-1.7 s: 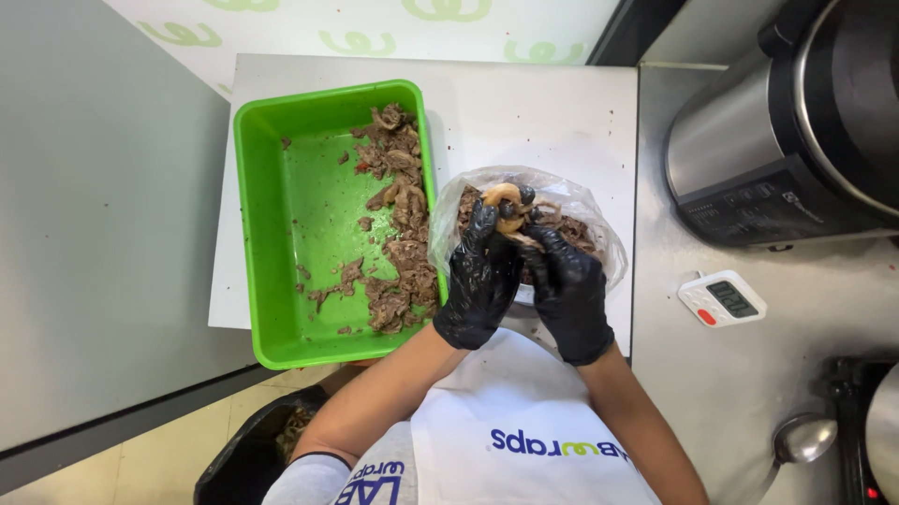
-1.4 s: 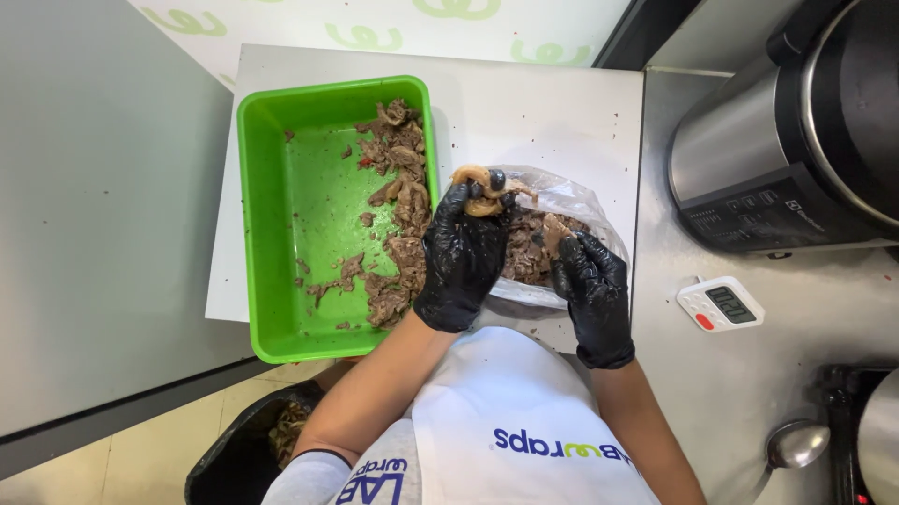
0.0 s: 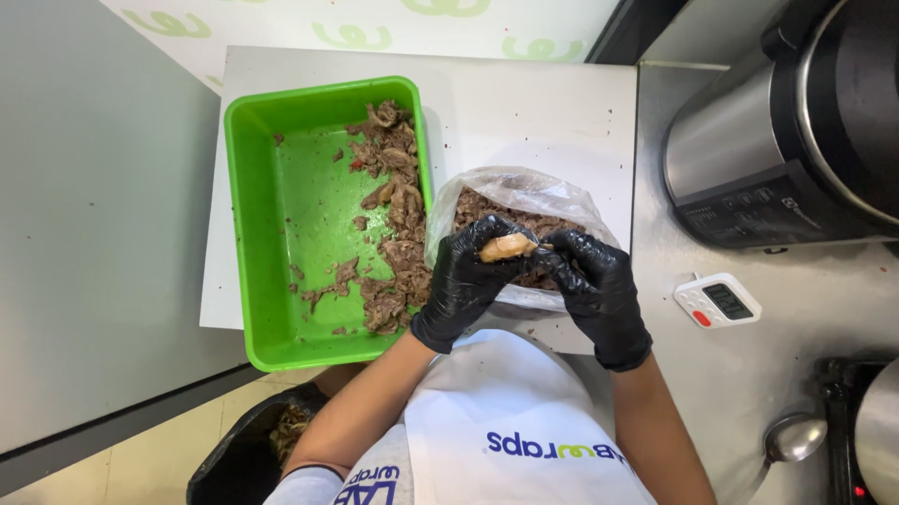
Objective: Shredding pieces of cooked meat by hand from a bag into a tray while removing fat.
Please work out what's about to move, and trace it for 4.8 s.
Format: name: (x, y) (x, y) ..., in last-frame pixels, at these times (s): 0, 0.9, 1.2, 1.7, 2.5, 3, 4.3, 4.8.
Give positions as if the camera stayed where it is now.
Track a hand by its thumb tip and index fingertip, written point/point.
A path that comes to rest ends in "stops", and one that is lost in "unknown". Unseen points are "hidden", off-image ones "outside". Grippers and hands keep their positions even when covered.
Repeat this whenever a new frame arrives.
pale fatty piece of meat: (507, 248) (456, 223) (487, 237) (507, 248) (500, 233) (518, 239) (493, 209) (491, 222)
left hand: (530, 262)/(515, 237) (491, 232)/(478, 229) (522, 245)/(515, 228) (539, 254)/(530, 250) (529, 244)/(527, 235) (509, 205)/(519, 228) (514, 186)/(536, 192) (483, 187)/(509, 196)
right hand: (537, 254)/(540, 247) (557, 261)/(560, 245) (542, 254)/(544, 242) (553, 249)/(555, 245) (554, 249)/(557, 241) (516, 262)/(524, 253) (488, 251)/(494, 252) (483, 252)/(487, 239)

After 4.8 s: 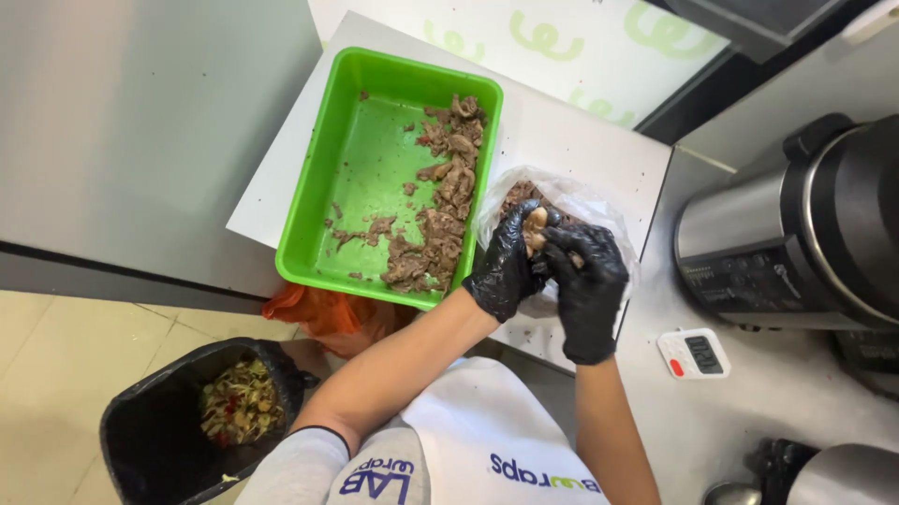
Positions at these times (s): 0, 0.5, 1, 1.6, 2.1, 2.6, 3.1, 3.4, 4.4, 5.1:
pale fatty piece of meat: (535, 230) (303, 248) (191, 442) hidden hidden hidden hidden hidden hidden hidden
handful of brown cooked meat: (403, 264) (403, 264) (403, 264) (403, 264) (394, 276) (397, 287) (376, 247) (373, 241) (324, 218) (579, 256)
left hand: (527, 203)/(546, 218) (351, 279)/(363, 277) (225, 395)/(248, 371) (314, 265)/(319, 243) (388, 272)/(385, 241) (383, 263)/(393, 255) (373, 197)/(386, 203) (388, 218)/(388, 210) (304, 189)/(317, 192) (582, 249)/(596, 240)
right hand: (536, 245)/(544, 235) (573, 240)/(573, 229) (599, 258)/(596, 243) (402, 248)/(383, 218) (378, 262)/(390, 236) (391, 287)/(392, 262) (358, 228)/(365, 213) (368, 223)/(369, 199) (371, 250)/(371, 244) (590, 257)/(596, 245)

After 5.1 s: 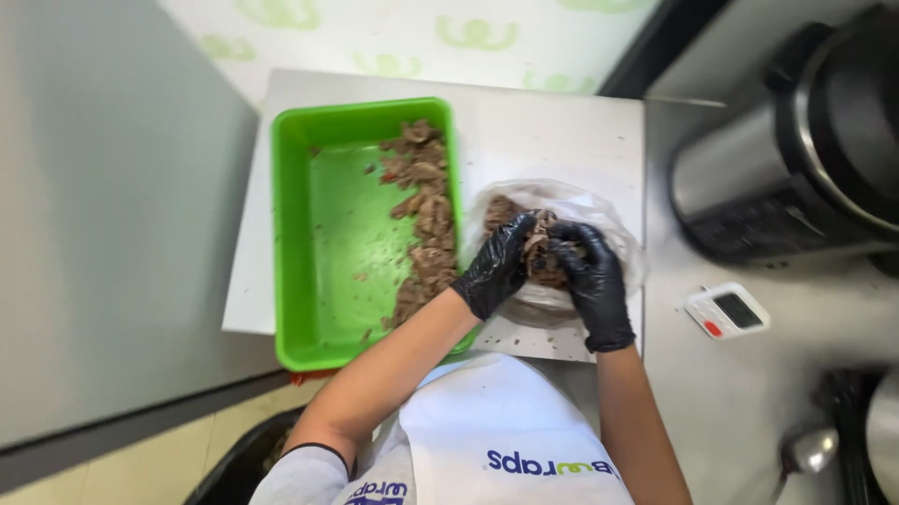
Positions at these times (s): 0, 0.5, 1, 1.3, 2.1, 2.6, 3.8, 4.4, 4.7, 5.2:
handful of brown cooked meat: (541, 245) (549, 252) (549, 236) (553, 235) (544, 238) (541, 235) (548, 244) (538, 235) (526, 234) (488, 220)
left hand: (543, 237)/(555, 224) (553, 236)/(567, 224) (545, 230)/(552, 201) (544, 238)/(553, 210) (538, 250)/(541, 219) (549, 233)/(564, 217) (541, 233)/(548, 234) (504, 219)/(510, 203) (531, 231)/(522, 210) (515, 224)/(503, 207)
right hand: (552, 244)/(555, 230) (546, 261)/(555, 239) (552, 230)/(555, 215) (547, 238)/(558, 226) (555, 232)/(556, 225) (534, 242)/(539, 226) (538, 243)/(547, 232) (547, 236)/(561, 221) (521, 251)/(533, 232) (554, 246)/(560, 231)

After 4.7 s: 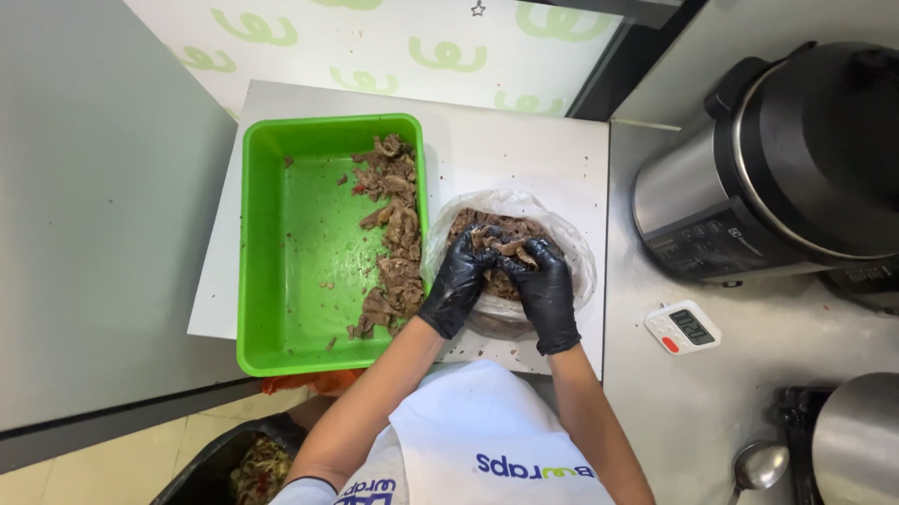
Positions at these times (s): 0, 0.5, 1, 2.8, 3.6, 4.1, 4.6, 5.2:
handful of brown cooked meat: (503, 245) (464, 232) (495, 241) (508, 262) (517, 254) (509, 253) (496, 248) (510, 256)
left hand: (507, 243)/(499, 223) (490, 237)/(478, 220) (501, 244)/(505, 230) (496, 244)/(512, 237) (511, 253)/(512, 240) (502, 248)/(502, 238) (500, 259)/(502, 228) (500, 266)/(503, 227)
right hand: (497, 263)/(509, 245) (528, 258)/(535, 243) (528, 252)/(524, 243) (503, 258)/(505, 238) (507, 258)/(519, 254) (517, 263)/(518, 250) (529, 257)/(527, 238) (519, 258)/(512, 244)

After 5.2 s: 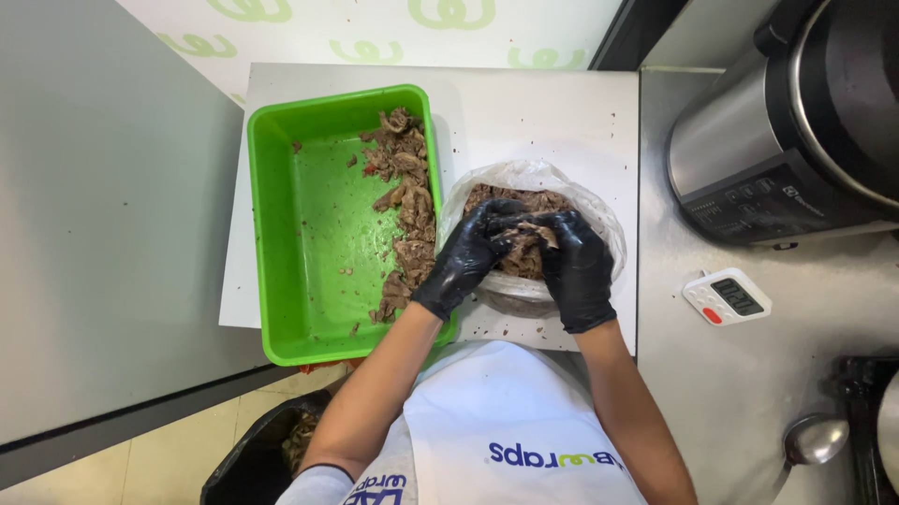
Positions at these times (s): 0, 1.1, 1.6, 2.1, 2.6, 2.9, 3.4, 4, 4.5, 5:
handful of brown cooked meat: (528, 231) (510, 220) (518, 220) (534, 216) (529, 221) (523, 222) (547, 246) (550, 240) (529, 232) (546, 245)
left hand: (518, 243)/(520, 200) (515, 226)/(511, 209) (507, 198)/(515, 182) (522, 209)/(527, 194) (527, 218)/(519, 203) (518, 219)/(516, 205) (534, 235)/(530, 229) (544, 239)/(538, 211) (510, 230)/(514, 217) (549, 247)/(541, 234)
right hand: (538, 234)/(530, 219) (550, 227)/(550, 213) (552, 233)/(547, 219) (537, 222)/(541, 203) (550, 214)/(551, 207) (538, 234)/(537, 214) (536, 244)/(540, 234) (547, 237)/(554, 226) (551, 229)/(561, 219) (550, 235)/(538, 214)

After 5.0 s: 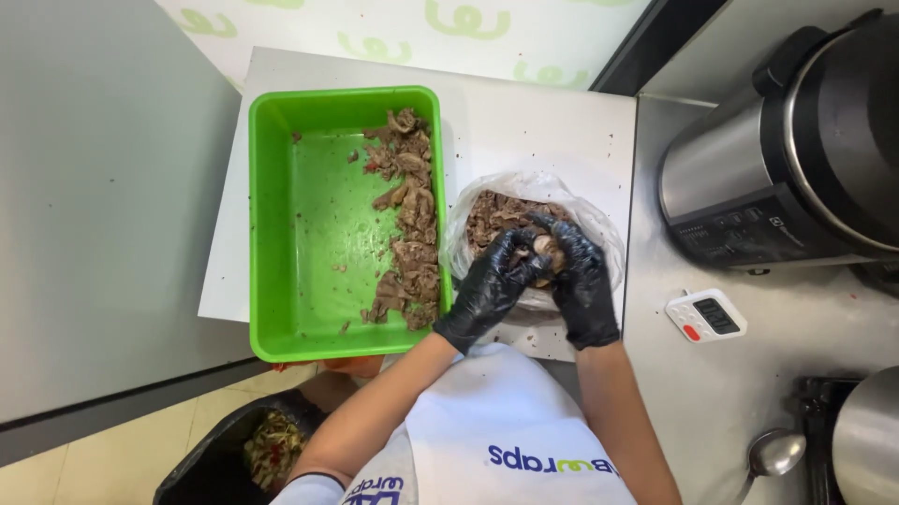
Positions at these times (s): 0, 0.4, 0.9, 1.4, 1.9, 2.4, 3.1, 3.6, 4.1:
handful of brown cooked meat: (545, 254) (536, 258) (524, 241) (494, 232) (491, 227) (502, 229) (495, 226) (527, 235) (518, 235)
left hand: (549, 255)/(540, 242) (538, 248)/(538, 242) (491, 226)/(486, 200) (478, 218)/(494, 212) (476, 211)/(490, 215) (514, 225)/(495, 209) (519, 243)/(510, 223) (538, 233)/(534, 234) (533, 256)/(536, 229)
right hand: (550, 244)/(539, 223) (533, 251)/(535, 223) (560, 242)/(545, 230) (557, 227)/(544, 224) (548, 252)/(539, 204) (522, 253)/(531, 234) (570, 238)/(577, 224) (541, 248)/(547, 234) (559, 246)/(564, 242)

